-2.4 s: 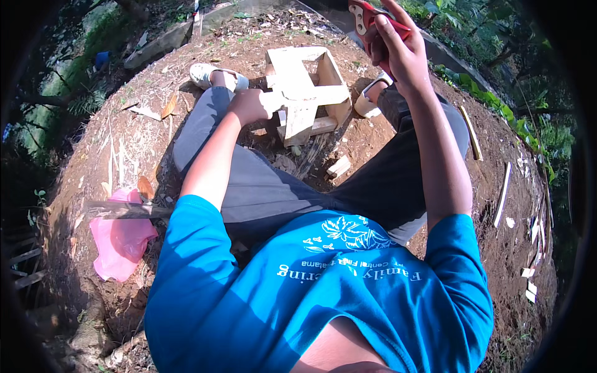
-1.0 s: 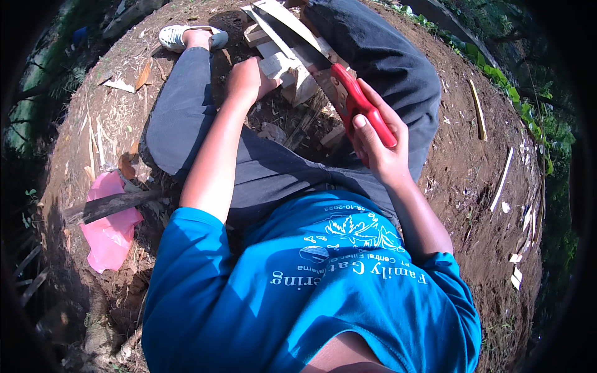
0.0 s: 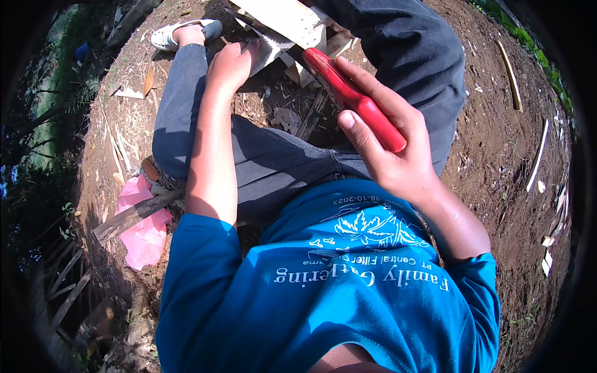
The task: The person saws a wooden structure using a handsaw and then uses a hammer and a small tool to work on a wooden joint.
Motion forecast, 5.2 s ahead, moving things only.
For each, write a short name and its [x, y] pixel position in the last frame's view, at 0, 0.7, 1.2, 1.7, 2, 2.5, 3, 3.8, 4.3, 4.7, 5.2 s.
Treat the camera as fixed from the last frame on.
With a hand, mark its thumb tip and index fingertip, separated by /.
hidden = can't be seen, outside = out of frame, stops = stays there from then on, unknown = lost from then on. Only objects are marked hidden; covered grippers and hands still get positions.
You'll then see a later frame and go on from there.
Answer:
red-handled handsaw: [306, 58] [295, 44] [285, 44] [315, 84] [335, 101] [340, 95] [397, 85] [363, 96] [340, 85] [299, 60] [301, 64]
wooden box frame: [291, 33] [287, 37] [285, 39] [296, 47] [294, 55] [299, 60] [298, 60] [296, 55] [291, 56] [285, 56] [285, 60]
left hand: [254, 41]/[248, 53] [249, 36]/[244, 49] [251, 36]/[251, 48] [246, 35]/[240, 47] [246, 34]/[243, 46] [245, 32]/[244, 42] [246, 33]/[244, 42] [246, 33]/[238, 45] [225, 37]/[232, 48] [226, 33]/[228, 44] [226, 33]/[226, 41]
right hand: [342, 117]/[343, 62] [322, 98]/[324, 55] [311, 90]/[313, 46] [355, 142]/[353, 89] [376, 169]/[376, 112] [378, 170]/[397, 104] [453, 121]/[455, 78] [401, 171]/[414, 102] [385, 165]/[390, 86] [305, 75]/[302, 43] [310, 83]/[310, 49]

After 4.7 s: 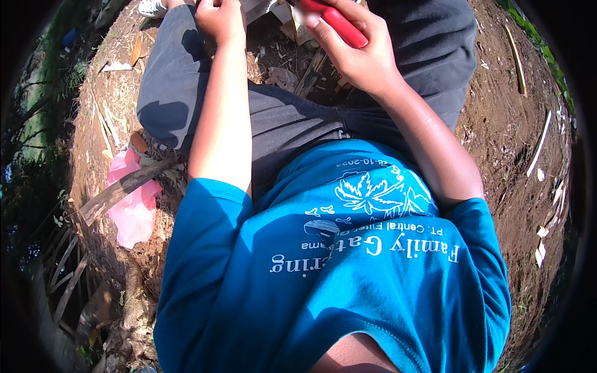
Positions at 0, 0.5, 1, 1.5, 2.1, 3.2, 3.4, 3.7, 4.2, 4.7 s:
red-handled handsaw: [303, 4] [305, 9] [324, 35] [299, 8] [300, 9] [325, 22] [352, 44] outside [360, 55] outside
wooden box frame: [284, 13] [284, 17] [285, 19] [282, 18] [292, 22] [290, 4] [289, 10] [284, 14] outside [288, 10]
left hand: outside/[222, 1] outside outside/[226, 3] outside/[224, 4] outside/[229, 1] outside/[229, 5] outside/[228, 9] outside/[227, 4] outside/[232, 11] outside/[233, 7]
right hand: [309, 19]/outside [314, 29]/outside [358, 89]/[358, 43] [317, 28]/outside [311, 6]/outside [366, 72]/[367, 30] [405, 115]/[405, 65] [308, 6]/outside [415, 137]/[423, 84] outside

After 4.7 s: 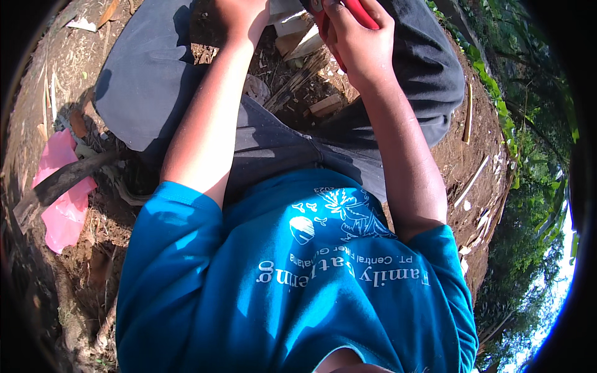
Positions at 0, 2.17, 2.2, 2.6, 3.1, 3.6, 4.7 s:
red-handled handsaw: [315, 6] [387, 118] [385, 113] [316, 21] [363, 97] [315, 26] [403, 114]
right hand: [332, 3]/outside [412, 195]/[432, 147] [414, 192]/[432, 143] outside [383, 160]/[401, 117] [336, 41]/[347, 12] [445, 203]/[460, 152]

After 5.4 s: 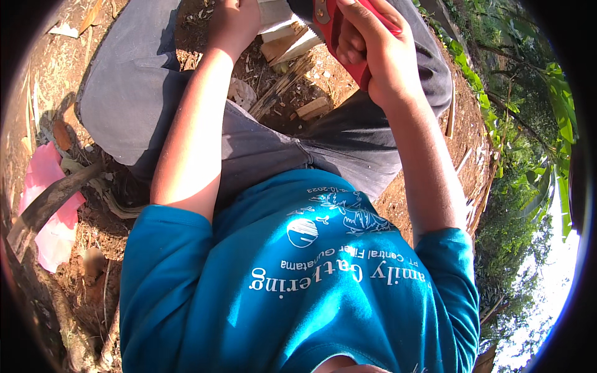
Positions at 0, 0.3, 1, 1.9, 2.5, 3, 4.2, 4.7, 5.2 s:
red-handled handsaw: [312, 9] [319, 20] [396, 104] [377, 127] [306, 18] [325, 46] [338, 59] [341, 45] [308, 0]
wooden box frame: [287, 30] [284, 24] [289, 30] [290, 28] [284, 33] [288, 11] [293, 7] outside outside
left hand: outside outside outside outside outside outside outside [239, 3]/[228, 2] outside
right hand: outside [341, 37]/[345, 6] [455, 166]/[450, 120] [405, 195]/[415, 154] [318, 2]/outside [348, 96]/[359, 62] [366, 117]/[376, 79] [377, 94]/[378, 60] [317, 50]/[329, 20]

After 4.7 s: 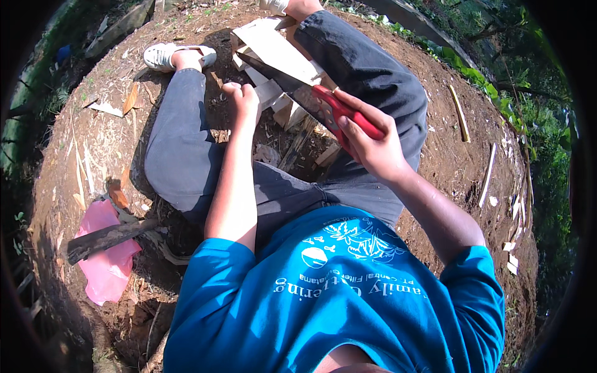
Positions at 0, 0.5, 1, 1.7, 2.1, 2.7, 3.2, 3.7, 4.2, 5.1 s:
red-handled handsaw: [306, 96] [280, 73] [351, 129] [299, 95] [342, 124] [282, 76] [352, 134] [283, 87] [368, 150] [316, 115]
wooden box frame: [282, 73] [270, 69] [283, 76] [279, 76] [285, 83] [276, 89] [290, 95] [280, 99] [290, 100] [287, 95]
left hand: [245, 86]/[237, 87] [243, 79]/[237, 81] [242, 85]/[235, 84] [245, 80]/[238, 82] [244, 83]/[235, 84] [243, 80]/[234, 80] [242, 78]/[231, 76] [235, 81]/[228, 81] [239, 80]/[222, 80] [239, 76]/[224, 75]
right hand: [341, 119]/[337, 95] [299, 106]/[301, 81] [397, 169]/[390, 134] [327, 128]/[327, 102] [381, 152]/[376, 124] [297, 100]/[296, 80] [393, 162]/[389, 131] [283, 87]/[283, 68] [412, 188]/[410, 154] [342, 144]/[342, 114]

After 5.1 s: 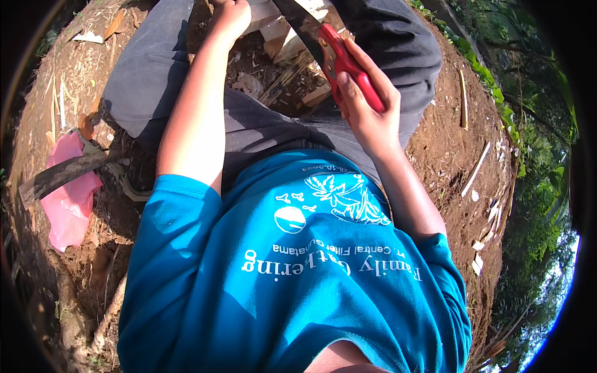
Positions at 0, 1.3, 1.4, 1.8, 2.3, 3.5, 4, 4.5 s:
red-handled handsaw: [315, 37] [367, 93] [352, 74] [292, 16] [367, 94] [339, 68] [290, 29] [354, 74]
wooden box frame: [285, 26] [282, 35] [284, 36] [277, 34] [284, 36] [278, 40] [262, 37] [279, 36]
left hand: outside [233, 2]/[214, 1] [235, 4]/[216, 3] [234, 2]/[217, 3] [245, 0]/[233, 3] [232, 6]/[227, 10] [212, 19]/[212, 27] [239, 5]/[229, 10]
right hand: [341, 76]/[348, 44] [405, 151]/[411, 111] [397, 125]/[401, 91] [284, 6]/outside [408, 156]/[416, 115] [369, 103]/[372, 68] [303, 52]/[307, 25] [378, 130]/[385, 84]

